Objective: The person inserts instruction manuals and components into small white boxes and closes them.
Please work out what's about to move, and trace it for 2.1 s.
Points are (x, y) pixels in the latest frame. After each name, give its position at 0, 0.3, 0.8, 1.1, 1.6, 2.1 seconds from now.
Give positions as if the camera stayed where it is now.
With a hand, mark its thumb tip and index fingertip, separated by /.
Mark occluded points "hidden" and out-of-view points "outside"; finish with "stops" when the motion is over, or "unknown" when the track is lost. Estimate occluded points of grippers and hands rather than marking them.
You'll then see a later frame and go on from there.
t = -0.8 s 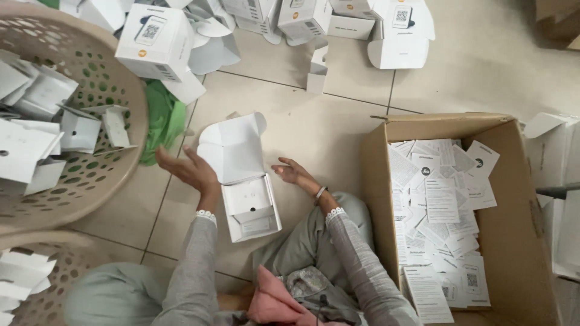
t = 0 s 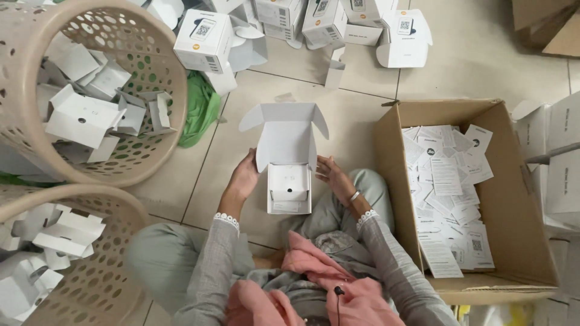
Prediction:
small white cardboard box with hinged lid: (288, 177) (289, 186) (294, 191) (296, 191) (281, 169) (281, 174)
left hand: (251, 149)/(265, 145) (245, 166)/(264, 165) (252, 170)/(272, 167) (255, 174)/(270, 172) (244, 157)/(251, 154) (252, 170)/(256, 167)
right hand: (331, 156)/(314, 157) (331, 164)/(314, 166) (328, 167)/(316, 169) (327, 170)/(322, 176) (307, 142)/(301, 155) (304, 141)/(304, 152)

